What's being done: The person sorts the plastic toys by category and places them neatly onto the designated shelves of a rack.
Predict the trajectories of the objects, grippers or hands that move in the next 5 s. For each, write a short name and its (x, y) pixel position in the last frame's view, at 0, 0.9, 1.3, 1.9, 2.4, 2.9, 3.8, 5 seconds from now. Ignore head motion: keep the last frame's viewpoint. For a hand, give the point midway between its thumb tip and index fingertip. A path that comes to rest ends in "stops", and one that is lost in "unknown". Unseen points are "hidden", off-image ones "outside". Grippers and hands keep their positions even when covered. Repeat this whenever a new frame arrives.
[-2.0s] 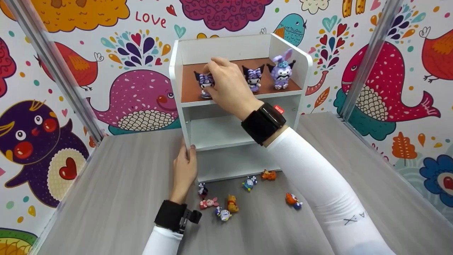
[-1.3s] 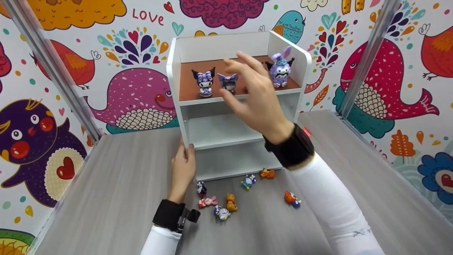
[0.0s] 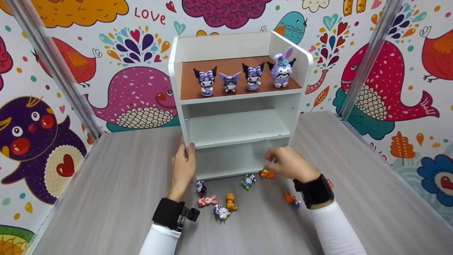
orange Tigger figure: (267, 174) (264, 173) (264, 175) (265, 176) (265, 166) (266, 161) (266, 158) (274, 132)
right hand: (266, 168) (265, 178) (266, 178) (268, 180) (265, 171) (263, 168) (260, 163) (270, 135)

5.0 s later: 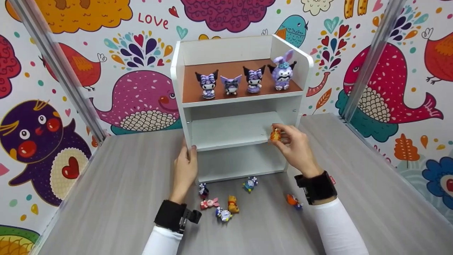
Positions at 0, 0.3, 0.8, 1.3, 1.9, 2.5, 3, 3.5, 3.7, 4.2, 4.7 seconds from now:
right hand: (271, 137) (270, 132) (268, 130) (270, 130) (270, 127) (271, 127) (279, 127) (249, 162) (235, 185) (229, 201) (229, 208)

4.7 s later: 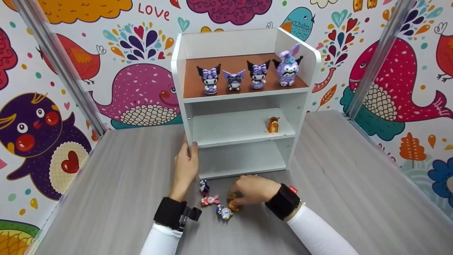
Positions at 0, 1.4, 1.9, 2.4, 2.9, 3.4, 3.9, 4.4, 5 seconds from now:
yellow Winnie the Pooh figure: (233, 203) (234, 202) (235, 202) (234, 201) (235, 190) (243, 170) (254, 145) (255, 124) (255, 125)
right hand: (230, 205) (230, 210) (231, 212) (231, 207) (235, 198) (239, 176) (251, 149) (254, 126) (255, 126)

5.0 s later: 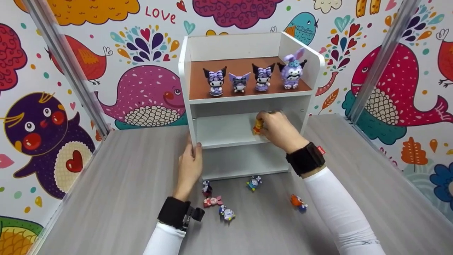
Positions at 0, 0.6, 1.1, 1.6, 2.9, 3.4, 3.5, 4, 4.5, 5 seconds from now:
pink Piglet figure: (213, 202) (213, 202) (213, 202) (213, 202) (213, 202) (209, 203) (209, 203) (217, 204) (222, 205) (223, 199)
right hand: (258, 128) (259, 129) (260, 129) (261, 127) (216, 202) (212, 207) (214, 208) (219, 206) (224, 204) (225, 200)

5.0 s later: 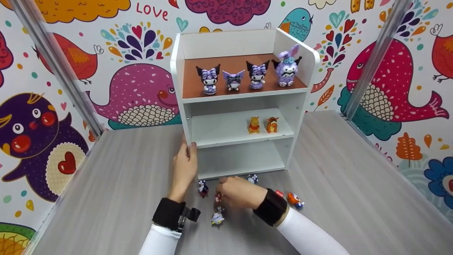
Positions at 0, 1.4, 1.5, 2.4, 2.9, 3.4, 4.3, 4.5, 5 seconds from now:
pink Piglet figure: (219, 198) (242, 145) (243, 139) (238, 126) stops
right hand: (221, 199) (238, 146) (239, 140) (237, 124) (235, 128) (233, 128) (252, 143) (251, 162) (246, 180)

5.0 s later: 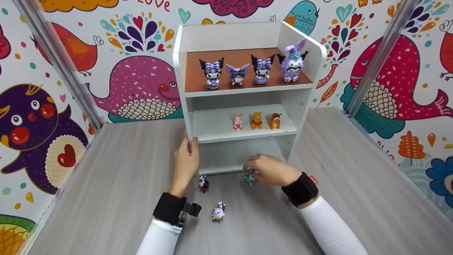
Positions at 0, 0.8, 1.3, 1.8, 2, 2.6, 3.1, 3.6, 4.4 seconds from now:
blue and teal duck figure: (250, 178) (250, 180) (249, 180) (249, 175) (250, 171) (265, 155) (269, 154) stops
right hand: (247, 176) (251, 185) (251, 185) (250, 179) (249, 174) (260, 162) (266, 158) stops

